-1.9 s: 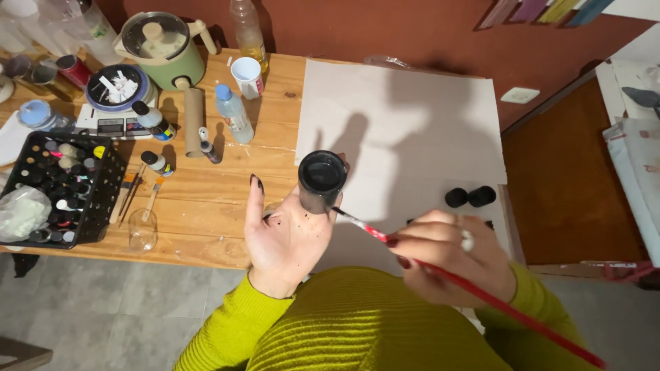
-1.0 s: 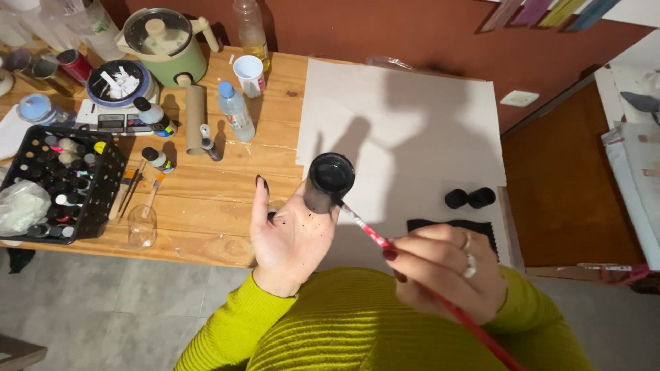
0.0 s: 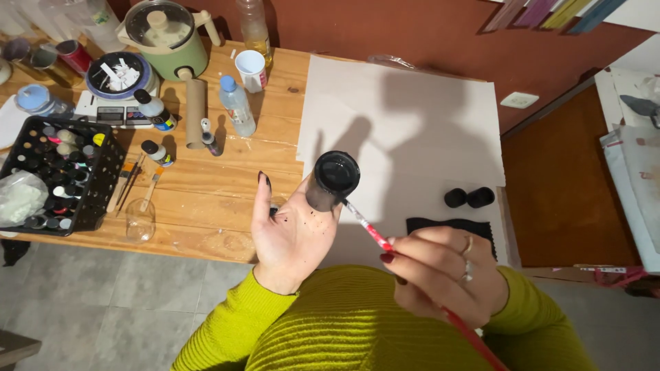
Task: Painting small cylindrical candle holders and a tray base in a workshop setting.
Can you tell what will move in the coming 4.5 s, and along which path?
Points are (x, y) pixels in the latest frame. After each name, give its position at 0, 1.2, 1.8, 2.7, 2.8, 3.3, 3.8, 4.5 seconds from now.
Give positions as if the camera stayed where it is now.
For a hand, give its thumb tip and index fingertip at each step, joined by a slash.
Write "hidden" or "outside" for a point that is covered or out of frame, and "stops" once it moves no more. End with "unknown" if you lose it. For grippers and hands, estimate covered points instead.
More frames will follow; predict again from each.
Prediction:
red paintbrush: (425, 288) (477, 275) (470, 279) (488, 271) (483, 273) (494, 236) (508, 214) (497, 243)
right hand: (407, 259)/(396, 251) (438, 242)/(425, 240) (428, 252)/(411, 236) (440, 236)/(428, 230) (442, 239)/(424, 232) (463, 219)/(446, 214) (443, 198)/(432, 190) (446, 222)/(432, 216)

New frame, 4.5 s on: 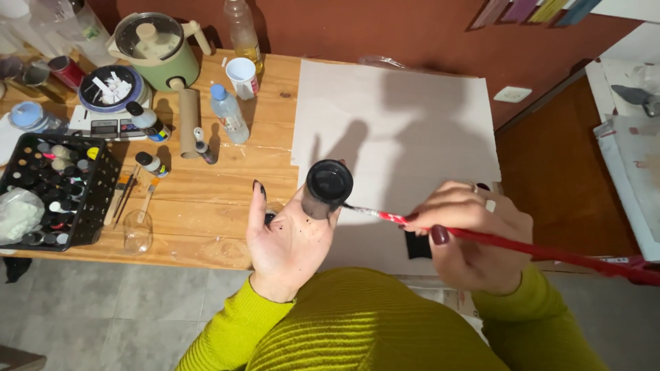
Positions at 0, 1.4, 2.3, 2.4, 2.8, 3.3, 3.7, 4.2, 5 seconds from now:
red paintbrush: (490, 240) (412, 292) (407, 291) (410, 288) (468, 191) (474, 187) (470, 227) (461, 233) (457, 195)
black cylindrical candle holder: (326, 189) (320, 185) (319, 184) (319, 184) (340, 199) (393, 202) (409, 211) (405, 215) (399, 204)
left hand: (255, 182)/(327, 166) (252, 183)/(318, 168) (249, 184)/(318, 165) (251, 185)/(317, 166) (278, 188)/(341, 176) (368, 179)/(392, 187) (400, 178)/(406, 178) (400, 179)/(406, 180) (363, 162)/(372, 164)
right hand: (439, 220)/(425, 215) (393, 267)/(388, 256) (389, 270)/(381, 260) (388, 263)/(379, 249) (428, 185)/(411, 186) (457, 188)/(445, 189) (460, 220)/(452, 218) (453, 227)/(445, 223) (444, 189)/(441, 185)

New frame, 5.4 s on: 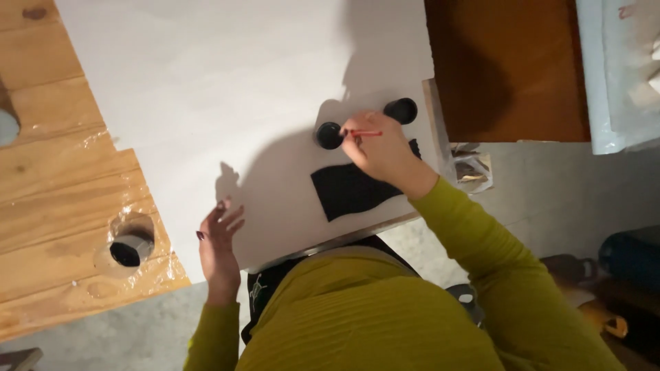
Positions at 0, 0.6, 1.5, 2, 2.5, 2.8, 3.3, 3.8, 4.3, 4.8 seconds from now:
red paintbrush: (359, 133) (353, 134) (410, 172) (386, 183) (297, 207) (304, 201) (364, 167) (356, 172) (363, 161) (364, 159)
clear plastic cup of black paint: (128, 250) (128, 250) (133, 253) (273, 192) (268, 194) (273, 191) (268, 194) stops
left hand: (198, 232)/(222, 204) (212, 263)/(230, 239) (161, 237)/(95, 263) (288, 195)/(244, 177) (290, 197)/(240, 182) (292, 199)/(246, 180) (299, 205)/(238, 183) (296, 204)/(248, 181) stops
right hand: (346, 141)/(346, 140) (340, 137)/(337, 135) (393, 168)/(384, 164) (371, 189)/(369, 182) (290, 207)/(279, 202) (298, 204)/(289, 200) (353, 161)/(348, 154) (344, 168)/(339, 162) (350, 161)/(344, 157) (356, 153)/(347, 152)

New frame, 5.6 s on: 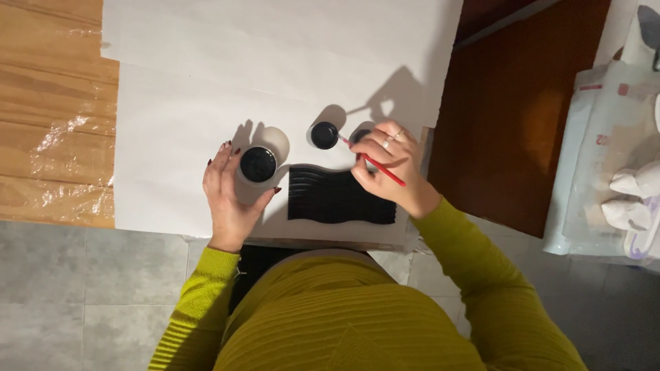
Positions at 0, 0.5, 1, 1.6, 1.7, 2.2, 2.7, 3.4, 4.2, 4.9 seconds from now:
red paintbrush: (370, 161) (378, 165) (376, 177) (407, 184) (376, 208) (379, 220) (409, 160) (413, 166) (409, 167) (418, 174)
clear plastic cup of black paint: (257, 165) (257, 165) (257, 168) (269, 173) (284, 178) (308, 183) (289, 191) stops
left hand: (275, 191)/(238, 152) (276, 192)/(240, 152) (279, 187)/(230, 147) (285, 179)/(251, 147) (294, 183)/(267, 149) (309, 193)/(290, 154) (292, 199)/(268, 162) stops
right hand: (360, 155)/(356, 150) (367, 160)/(363, 155) (367, 174)/(361, 167) (391, 185)/(387, 180) (373, 203)/(370, 198) (373, 215)/(369, 207) (401, 158)/(400, 149) (402, 162)/(400, 154) (399, 165)/(397, 158) (410, 171)/(408, 164)

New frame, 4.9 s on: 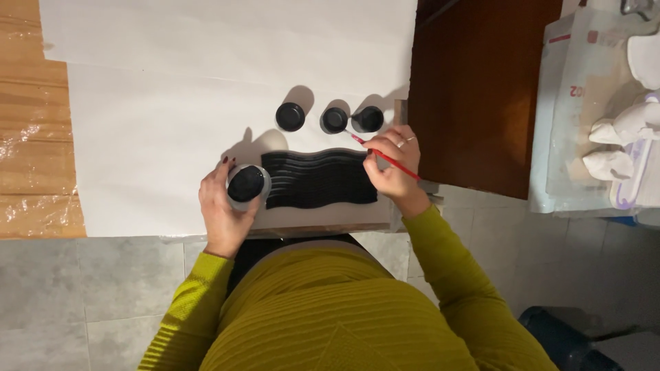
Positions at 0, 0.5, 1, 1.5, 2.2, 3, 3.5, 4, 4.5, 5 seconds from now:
red paintbrush: (379, 155) (381, 157) (385, 151) (386, 149) (367, 146) (415, 141) (408, 143) (405, 145) (411, 145) (409, 162)
clear plastic cup of black paint: (247, 184) (247, 185) (248, 185) (247, 186) (247, 185) (245, 185) (248, 185) (250, 185) (249, 183) (259, 177)
left hand: (256, 195)/(227, 160) (256, 194)/(227, 160) (256, 193)/(227, 159) (255, 195)/(227, 160) (256, 195)/(229, 161) (255, 195)/(226, 161) (256, 195)/(229, 160) (257, 194)/(231, 159) (260, 193)/(231, 156) (262, 187)/(239, 151)
right hand: (372, 152)/(368, 146) (378, 156)/(373, 149) (378, 150)/(375, 142) (374, 143)/(370, 137) (358, 142)/(353, 135) (402, 134)/(398, 130) (398, 140)/(395, 135) (394, 141)/(390, 136) (399, 143)/(393, 138) (396, 157)/(392, 158)

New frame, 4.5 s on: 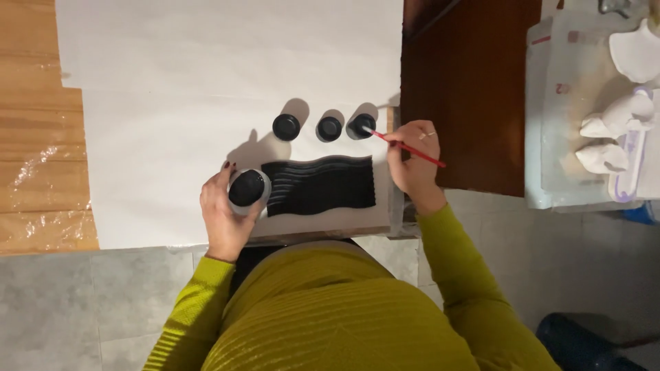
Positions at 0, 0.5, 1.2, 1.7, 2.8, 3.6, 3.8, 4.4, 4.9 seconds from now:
red paintbrush: (403, 146) (401, 162) (308, 213) (408, 152) (405, 148) (399, 139) (402, 137) (410, 135) (398, 143)
clear plastic cup of black paint: (249, 190) (257, 184) (277, 183) (265, 188) (262, 192) stops
left hand: (260, 199)/(229, 165) (261, 194)/(237, 159) (284, 194)/(256, 150) (272, 198)/(241, 157) (270, 203)/(239, 165) stops
right hand: (392, 145)/(386, 140) (388, 158)/(384, 159) (301, 206)/(289, 199) (404, 144)/(397, 137) (399, 145)/(395, 140) (391, 138)/(387, 133) (392, 137)/(386, 132) (396, 135)/(394, 132) (389, 141)/(389, 137)

